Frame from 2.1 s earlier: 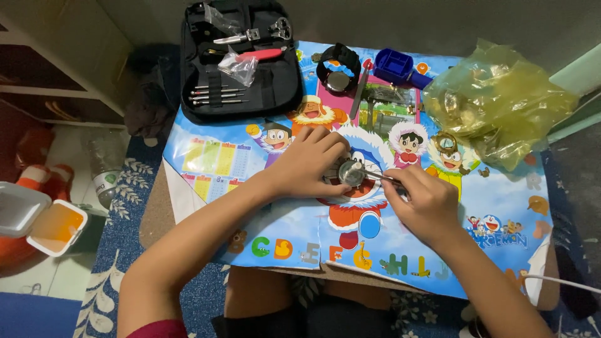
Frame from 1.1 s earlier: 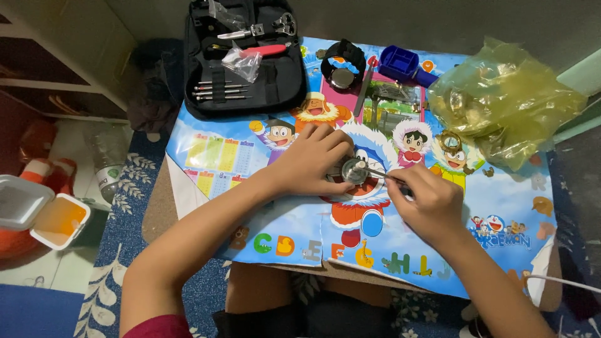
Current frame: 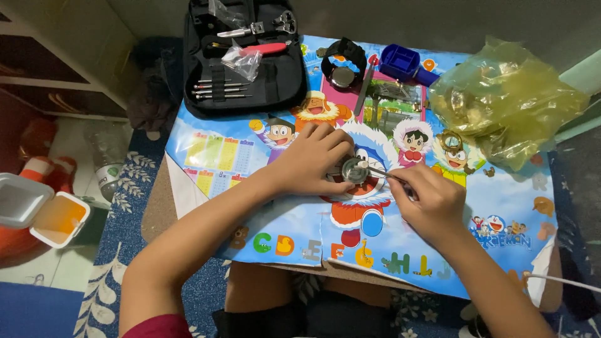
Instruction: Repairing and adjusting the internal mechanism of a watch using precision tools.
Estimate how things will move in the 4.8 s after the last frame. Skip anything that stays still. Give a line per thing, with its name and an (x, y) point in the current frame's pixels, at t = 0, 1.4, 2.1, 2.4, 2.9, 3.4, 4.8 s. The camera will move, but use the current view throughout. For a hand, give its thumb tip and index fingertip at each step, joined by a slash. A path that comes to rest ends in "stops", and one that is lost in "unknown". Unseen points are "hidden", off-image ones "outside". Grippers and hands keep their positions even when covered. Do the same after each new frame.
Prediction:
silver watch case: (355, 171) (353, 172) (353, 172) (354, 171) (354, 169) (336, 111) (328, 84)
metal tweezers: (388, 177) (385, 177) (383, 177) (384, 177) (385, 176) (434, 151) (462, 153)
left hand: (353, 187)/(348, 156) (352, 189)/(351, 159) (354, 188)/(348, 158) (353, 187)/(347, 157) (353, 187)/(347, 157) (326, 132)/(319, 119) (328, 136)/(329, 95)
right hand: (390, 179)/(393, 175) (388, 180)/(391, 174) (388, 180)/(392, 174) (388, 180)/(392, 173) (389, 178)/(393, 175) (441, 157)/(443, 145) (292, 144)/(261, 135)

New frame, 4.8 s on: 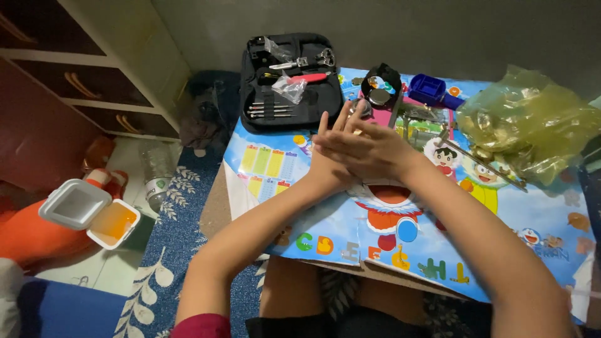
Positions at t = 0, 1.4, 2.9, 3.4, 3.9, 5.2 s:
small clear plastic box: (421, 115) (428, 113) (404, 176) (418, 171) (410, 181) (377, 192)
clear plastic box lid: hidden (428, 113) (404, 176) (418, 172) (410, 181) (377, 193)
bunch of metal spring bar pins: (421, 115) (428, 113) (404, 176) (418, 171) (406, 180) (376, 191)
left hand: (367, 151)/(370, 115) (339, 123)/(326, 87) (347, 131)/(357, 97) (346, 132)/(349, 110) (361, 150)/(367, 139) (364, 157)/(368, 152)
right hand: (337, 155)/(313, 145) (431, 122)/(433, 107) (400, 180)/(405, 167) (408, 171)/(418, 164) (401, 187)/(407, 176) (373, 199)/(378, 181)

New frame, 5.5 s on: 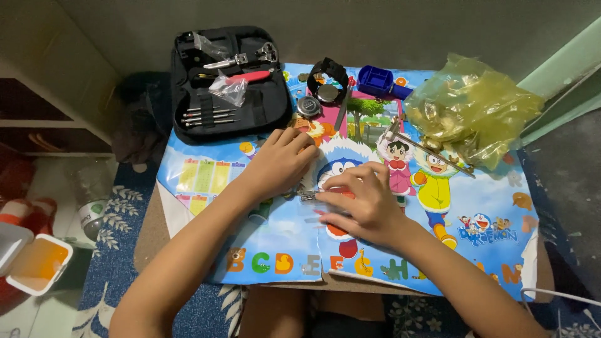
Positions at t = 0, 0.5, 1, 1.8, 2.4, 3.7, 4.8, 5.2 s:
small clear plastic box: (321, 196) (322, 198) (321, 192) (335, 170) (333, 163) (339, 189) (342, 186) (361, 110)
clear plastic box lid: (317, 212) (314, 234) stops
bunch of metal spring bar pins: (312, 195) (321, 199) (324, 194) (334, 170) (328, 163) (336, 191) stops
left hand: (308, 160)/(312, 154) (316, 171)/(313, 164) (319, 205)/(311, 185) (316, 177)/(312, 164) (315, 169)/(311, 156) (320, 189)/(316, 191) (324, 187)/(320, 182) (328, 160)/(323, 134)
right hand: (317, 217)/(317, 197) (332, 200)/(329, 187) (335, 208)/(334, 189) (347, 183)/(341, 162) (347, 176)/(341, 156) (352, 187)/(352, 186) (347, 191)/(345, 176) (368, 123)/(372, 105)

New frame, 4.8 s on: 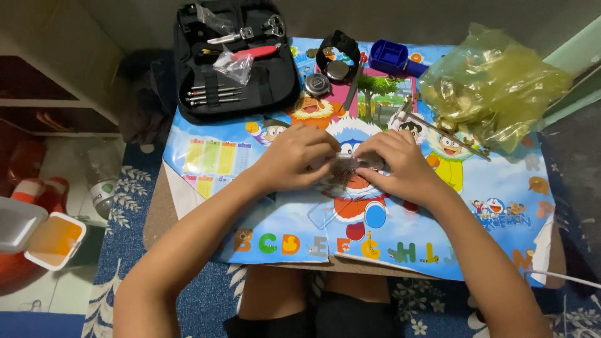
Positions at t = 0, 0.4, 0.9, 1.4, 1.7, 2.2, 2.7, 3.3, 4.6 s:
small clear plastic box: (352, 164) (375, 86) (370, 71) (386, 70) (374, 74) (363, 98) (399, 73) (371, 85) (355, 106)
left hand: (333, 165)/(330, 160) (339, 137)/(334, 110) (336, 142)/(332, 121) (338, 170)/(335, 162) (339, 179)/(345, 157) (337, 184)/(361, 155) (334, 166)/(343, 138) (332, 149)/(328, 146) (206, 82)/(196, 64)
right hand: (357, 170)/(355, 155) (382, 100)/(386, 80) (370, 77)/(377, 76) (383, 77)/(383, 76) (379, 77)/(387, 77) (373, 98)/(380, 100) (404, 72)/(402, 79) (387, 86)/(383, 93) (345, 117)/(349, 94)

